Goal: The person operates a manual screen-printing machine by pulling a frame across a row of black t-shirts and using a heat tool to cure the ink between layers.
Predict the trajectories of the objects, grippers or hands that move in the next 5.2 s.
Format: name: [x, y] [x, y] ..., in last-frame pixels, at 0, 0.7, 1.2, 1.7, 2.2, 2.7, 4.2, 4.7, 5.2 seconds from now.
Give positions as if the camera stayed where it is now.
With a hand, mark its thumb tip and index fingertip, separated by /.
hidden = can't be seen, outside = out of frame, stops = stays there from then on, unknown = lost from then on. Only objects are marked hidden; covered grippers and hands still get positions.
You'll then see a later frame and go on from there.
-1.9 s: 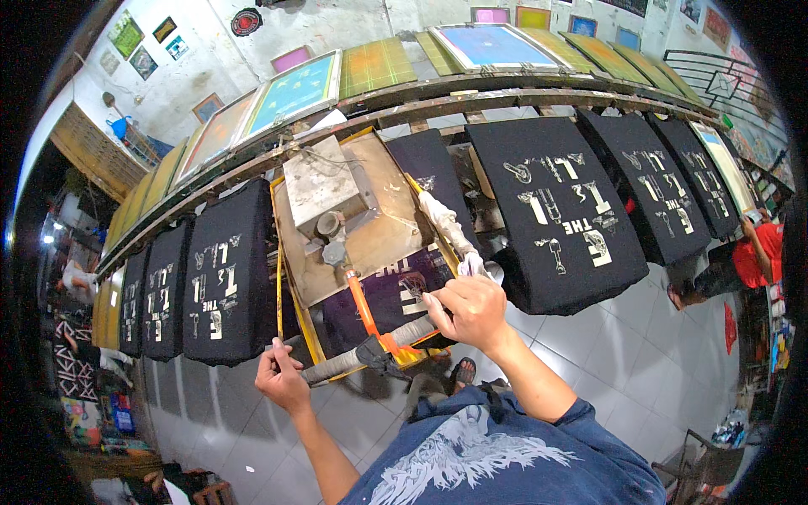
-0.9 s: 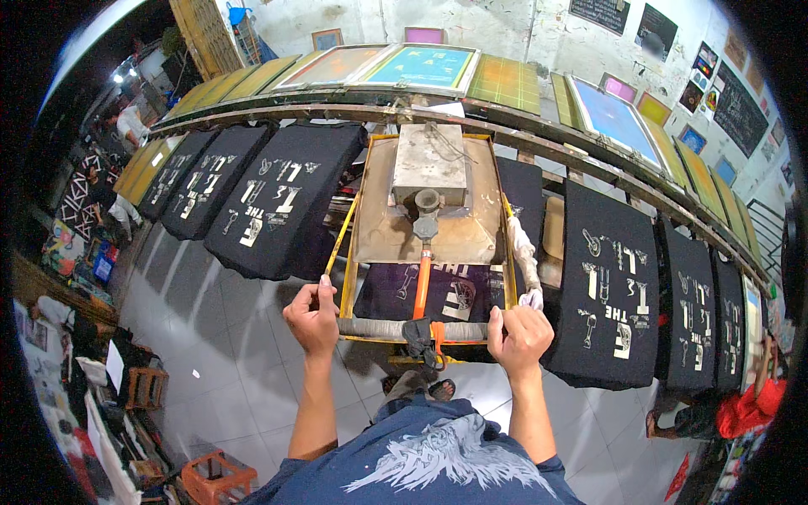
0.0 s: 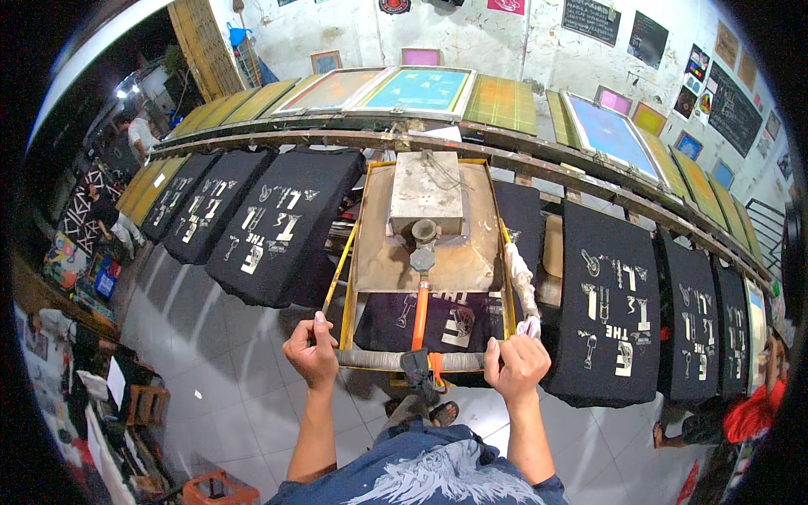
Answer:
yellow-framed heat curing machine: [424, 250] [425, 247] [435, 251] [441, 254] [441, 251] [418, 267] [380, 288] [396, 291] [392, 278]
left hand: [318, 313]/[328, 328] [313, 316]/[324, 332] [307, 315]/[318, 328] [294, 307]/[302, 318] [300, 307]/[306, 322] [356, 329]/[344, 335] [317, 193]/[328, 190] [338, 182]/[348, 178] [340, 179]/[346, 186]
right hand: [492, 340]/[500, 356] [490, 343]/[496, 357] [484, 341]/[494, 360] [475, 338]/[488, 357] [470, 334]/[486, 347] [484, 331]/[495, 354] [272, 364]/[276, 333] [251, 333]/[266, 299] [240, 317]/[265, 283]

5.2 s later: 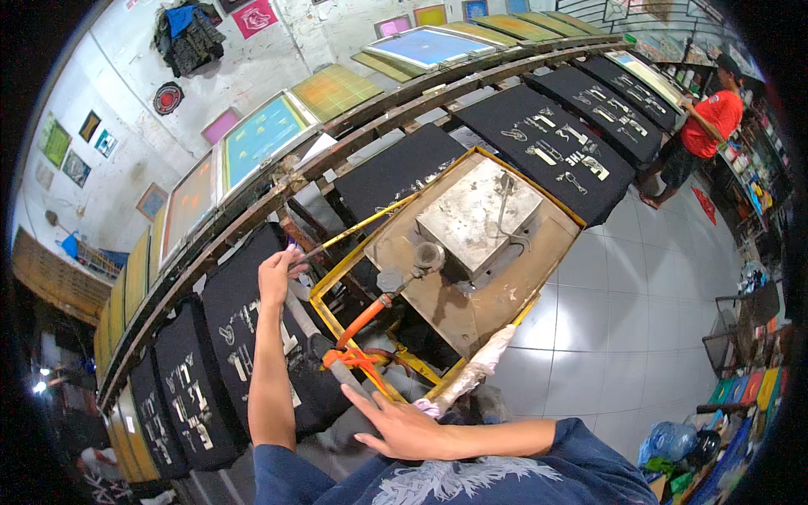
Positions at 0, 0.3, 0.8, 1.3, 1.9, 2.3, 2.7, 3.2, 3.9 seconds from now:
left hand: [293, 246]/[300, 250] [303, 263]/[312, 253] stops
right hand: [360, 436]/[348, 383] [359, 423]/[369, 368] [365, 403]/[383, 375] stops

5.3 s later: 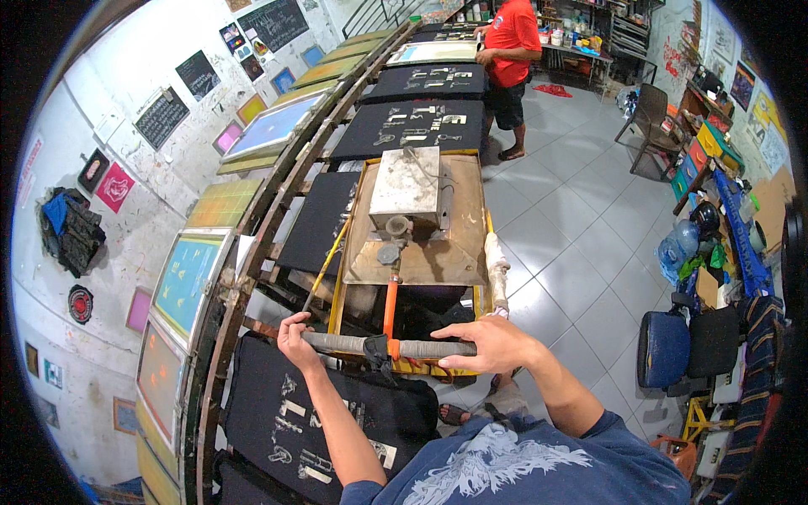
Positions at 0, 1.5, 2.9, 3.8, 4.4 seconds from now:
yellow-framed heat curing machine: [400, 246] [400, 244] [449, 343] [403, 437] outside
left hand: [298, 324]/[301, 315] [296, 323]/[302, 314] [430, 469]/[418, 455] outside outside
right hand: [444, 368]/[436, 336] [444, 366]/[436, 335] [554, 344]/[551, 330] [493, 376]/[497, 368] [558, 472]/[561, 471]

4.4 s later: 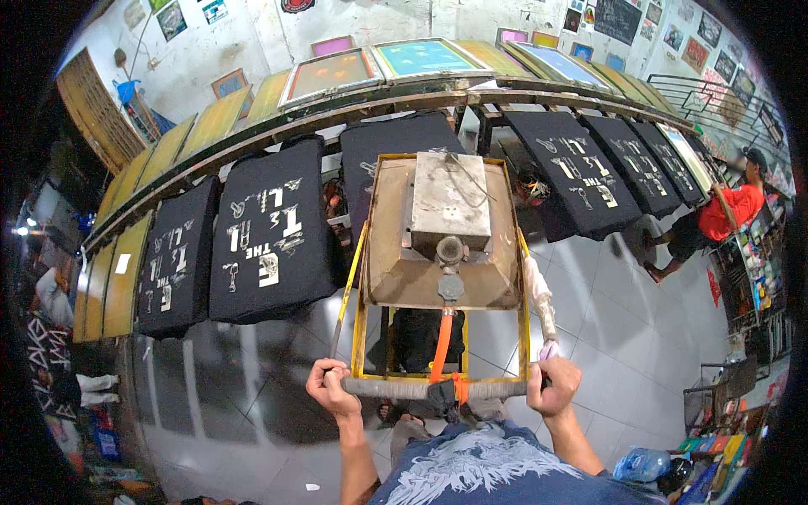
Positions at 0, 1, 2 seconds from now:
yellow-framed heat curing machine: [444, 265] [391, 224] [402, 189]
left hand: [333, 371]/[341, 370] [276, 279]/[283, 279] [305, 228]/[313, 232]
right hand: [535, 369]/[535, 372] [453, 321]/[455, 325] [460, 243]/[468, 233]

